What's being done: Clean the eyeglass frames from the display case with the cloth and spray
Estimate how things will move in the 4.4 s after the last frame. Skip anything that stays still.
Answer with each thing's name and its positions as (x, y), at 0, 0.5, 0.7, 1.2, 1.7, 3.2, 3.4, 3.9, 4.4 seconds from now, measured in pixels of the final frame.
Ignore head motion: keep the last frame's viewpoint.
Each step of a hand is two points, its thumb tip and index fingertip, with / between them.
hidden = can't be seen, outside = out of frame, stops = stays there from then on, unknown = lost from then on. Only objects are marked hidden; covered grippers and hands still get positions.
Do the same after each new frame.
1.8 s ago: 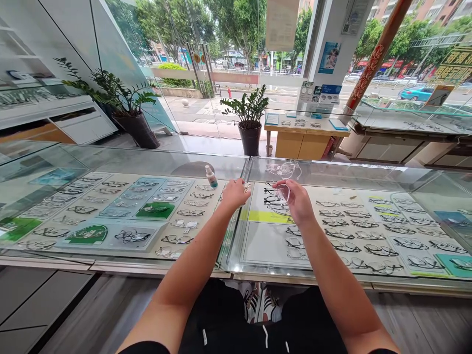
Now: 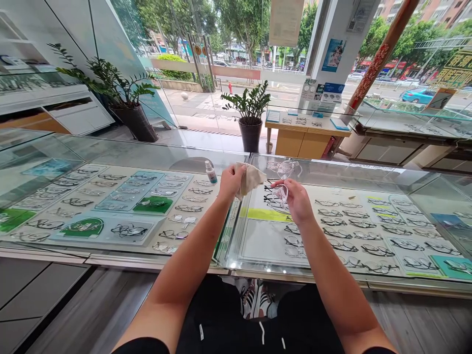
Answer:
clear-framed eyeglasses: (280, 191) (274, 188) (271, 188) (271, 189) (271, 193) stops
beige cleaning cloth: (251, 179) (260, 188) (261, 185) (267, 183) (268, 184) (268, 188) stops
left hand: (247, 164)/(245, 171) (264, 171)/(258, 174) (263, 171)/(257, 174) (266, 176)/(263, 177) (266, 177)/(270, 184) (269, 178)/(269, 183) (265, 173)/(267, 184) (272, 181)/(267, 183) (270, 179)/(271, 181)
right hand: (283, 180)/(279, 187) (274, 186)/(269, 193) (271, 188)/(267, 194) (270, 189)/(266, 195) (268, 191)/(264, 197) (268, 191)/(265, 198) (269, 191)/(266, 197) (268, 193)/(266, 200) (271, 190)/(269, 197)

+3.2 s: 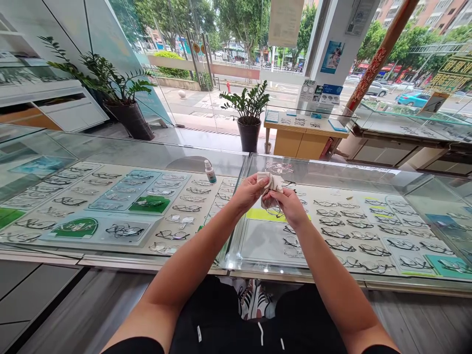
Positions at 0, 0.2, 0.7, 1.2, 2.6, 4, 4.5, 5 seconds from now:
clear-framed eyeglasses: (273, 196) (272, 195) (273, 196) (273, 196) (275, 195) (274, 198) (281, 179) (288, 178)
beige cleaning cloth: (269, 188) (268, 187) (268, 189) (267, 188) (269, 188) (267, 189) (269, 185) (278, 198)
left hand: (270, 178)/(269, 183) (266, 173)/(268, 184) (272, 182)/(268, 183) (271, 179)/(272, 182) (266, 174)/(269, 182) (272, 184)/(272, 184) (262, 169)/(270, 176) (278, 185)/(279, 198)
right hand: (269, 192)/(265, 198) (270, 191)/(266, 197) (268, 193)/(266, 200) (272, 190)/(270, 197) (273, 192)/(269, 198) (274, 191)/(270, 197) (287, 183)/(281, 189) (291, 180)/(286, 186)

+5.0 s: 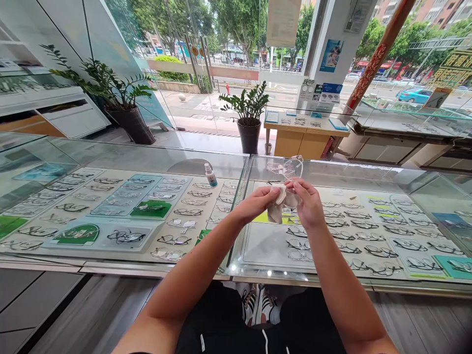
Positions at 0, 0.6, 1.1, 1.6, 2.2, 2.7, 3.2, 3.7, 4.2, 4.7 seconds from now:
left hand: (280, 188)/(282, 201) (282, 188)/(283, 201) (282, 189)/(282, 201) (282, 187)/(288, 191) (285, 193)/(285, 196) (290, 205)/(288, 198) (283, 189)/(283, 198) (282, 187)/(284, 198) (284, 187)/(281, 193) (284, 189)/(282, 198)
right hand: (294, 183)/(288, 188) (289, 184)/(282, 185) (288, 184)/(280, 185) (287, 184)/(278, 186) (285, 185)/(283, 188) stops

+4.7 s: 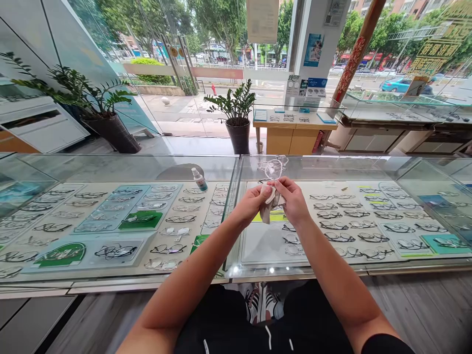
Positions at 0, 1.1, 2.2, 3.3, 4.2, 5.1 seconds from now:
clear-framed eyeglasses: (274, 177) (275, 178) (272, 178) (273, 179) (281, 171) (280, 164)
beige cleaning cloth: (268, 202) (267, 198) (266, 201) (267, 201) (270, 199) (256, 201)
left hand: (272, 187)/(272, 196) (278, 197)/(276, 194) (278, 192)/(276, 193) (276, 193)/(277, 192) (268, 182)/(271, 191) (261, 175)/(271, 182)
right hand: (275, 181)/(275, 185) (278, 179)/(277, 183) (273, 181)/(274, 187) (275, 181)/(274, 185) (283, 177)/(283, 181) (289, 174)/(287, 178)

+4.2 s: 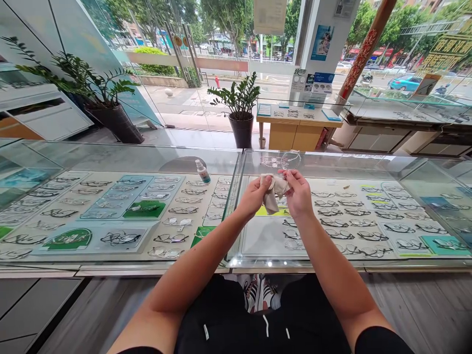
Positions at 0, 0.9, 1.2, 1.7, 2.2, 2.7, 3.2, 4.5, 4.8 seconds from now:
clear-framed eyeglasses: (285, 165) (284, 158) (272, 174) (268, 175) (266, 173) (265, 170) (271, 177) (272, 173) (272, 169)
beige cleaning cloth: (273, 193) (255, 197) (257, 198) (244, 188) (251, 190) hidden hidden (187, 253) (187, 253)
left hand: (272, 176)/(274, 185) (265, 168)/(274, 176) (264, 169)/(275, 184) (246, 160)/(251, 157) (252, 162)/(256, 175) (258, 178)/(251, 161) (274, 190)/(268, 168) (264, 172)/(262, 172) (261, 167)/(256, 167)
right hand: (287, 171)/(286, 175) (293, 168)/(291, 172) (279, 174)/(278, 178) (275, 178)/(273, 184) (274, 180)/(273, 186) (279, 178)/(278, 185) (278, 184)/(279, 190) (286, 173)/(279, 179) (291, 173)/(285, 180)

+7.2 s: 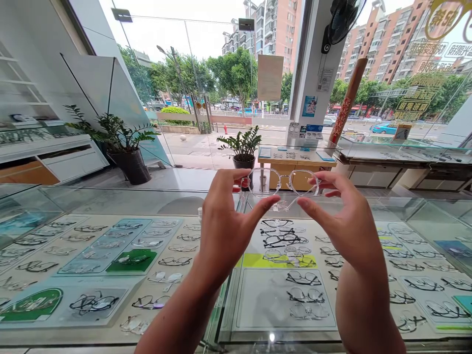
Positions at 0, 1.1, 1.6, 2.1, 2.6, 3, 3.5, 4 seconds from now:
clear-framed eyeglasses: (282, 181) (285, 183) (285, 181) (289, 178) (286, 179) (285, 179) (288, 183) (290, 196)
left hand: (279, 197)/(252, 175) (281, 197)/(254, 177) (279, 194)/(256, 176) (280, 193)/(261, 176) (279, 192)/(258, 173) (274, 193)/(252, 170) (275, 193)/(257, 169) (280, 208)/(270, 179)
right hand: (297, 198)/(311, 177) (299, 196)/(310, 179) (302, 194)/(314, 176) (304, 192)/(320, 171) (301, 192)/(311, 172) (331, 175)/(317, 175) (335, 175)/(316, 178) (324, 183)/(310, 177)

